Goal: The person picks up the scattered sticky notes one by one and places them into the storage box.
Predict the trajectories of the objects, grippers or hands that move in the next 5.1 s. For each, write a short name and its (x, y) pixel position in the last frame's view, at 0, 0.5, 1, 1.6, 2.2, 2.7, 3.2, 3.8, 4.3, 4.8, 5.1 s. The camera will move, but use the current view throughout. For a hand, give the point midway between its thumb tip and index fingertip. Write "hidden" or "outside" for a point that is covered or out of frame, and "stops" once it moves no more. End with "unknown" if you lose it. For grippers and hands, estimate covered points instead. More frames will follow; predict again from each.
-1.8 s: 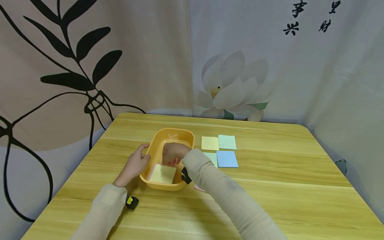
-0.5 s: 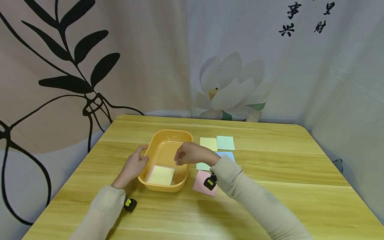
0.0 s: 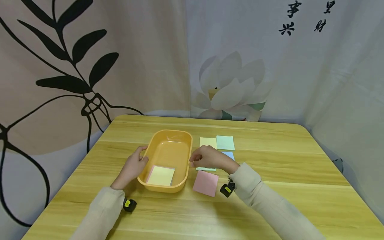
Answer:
right hand: (187, 165) (198, 171) (205, 177) (207, 178) (206, 179) (207, 181) (207, 181) (207, 182) (207, 180) stops

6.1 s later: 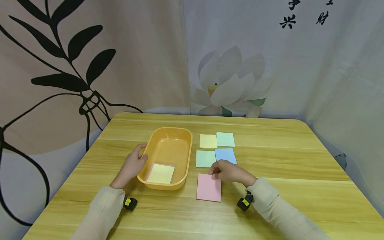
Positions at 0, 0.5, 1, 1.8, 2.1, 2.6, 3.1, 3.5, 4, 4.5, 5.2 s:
pink sticky note pad: (209, 187) (209, 186) (206, 180) (195, 169) (190, 168) (178, 164) (170, 163) (166, 167) (163, 172) stops
right hand: (208, 177) (207, 174) (205, 169) (194, 158) (189, 157) (178, 154) (170, 153) (166, 156) (163, 162) (163, 165) (165, 166)

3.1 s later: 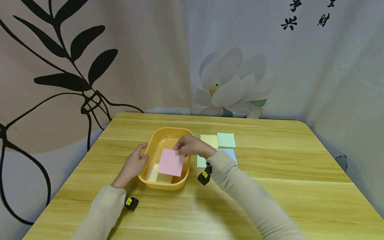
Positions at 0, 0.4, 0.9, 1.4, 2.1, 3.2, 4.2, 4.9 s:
pink sticky note pad: (171, 163) (167, 167) (164, 172) stops
right hand: (171, 153) (167, 156) (164, 162) (164, 165) (166, 166) (165, 165) (170, 164) (198, 155)

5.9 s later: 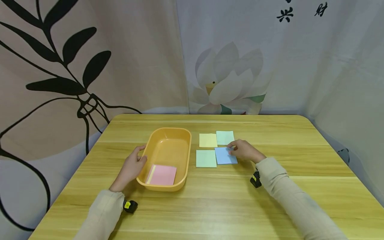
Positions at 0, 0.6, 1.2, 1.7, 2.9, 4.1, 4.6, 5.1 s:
blue sticky note pad: (226, 156) (226, 156) (225, 156) (226, 157) (225, 161) (217, 155) (208, 151) (198, 147)
right hand: (224, 150) (224, 150) (224, 151) (224, 152) (225, 151) (218, 144) (209, 141) (201, 138)

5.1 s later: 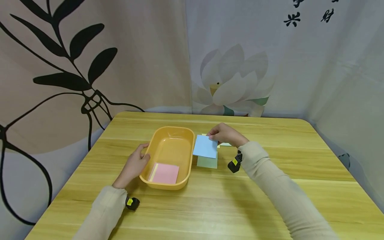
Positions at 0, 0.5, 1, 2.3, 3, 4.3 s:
blue sticky note pad: (205, 147) (194, 145) (184, 143) (171, 147) (170, 149) (171, 153)
right hand: (205, 138) (194, 136) (183, 134) (171, 139) (170, 140) (174, 141)

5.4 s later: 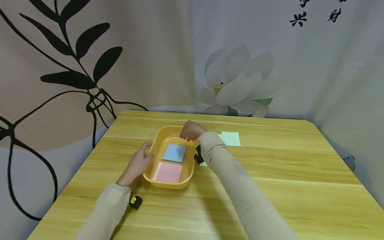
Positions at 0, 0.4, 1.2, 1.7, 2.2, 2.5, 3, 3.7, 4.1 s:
light green sticky note pad: (204, 164) (204, 164) (204, 164) (204, 164) (204, 164) (217, 160) stops
right hand: (177, 137) (187, 130) (205, 141) (209, 147) (210, 152) stops

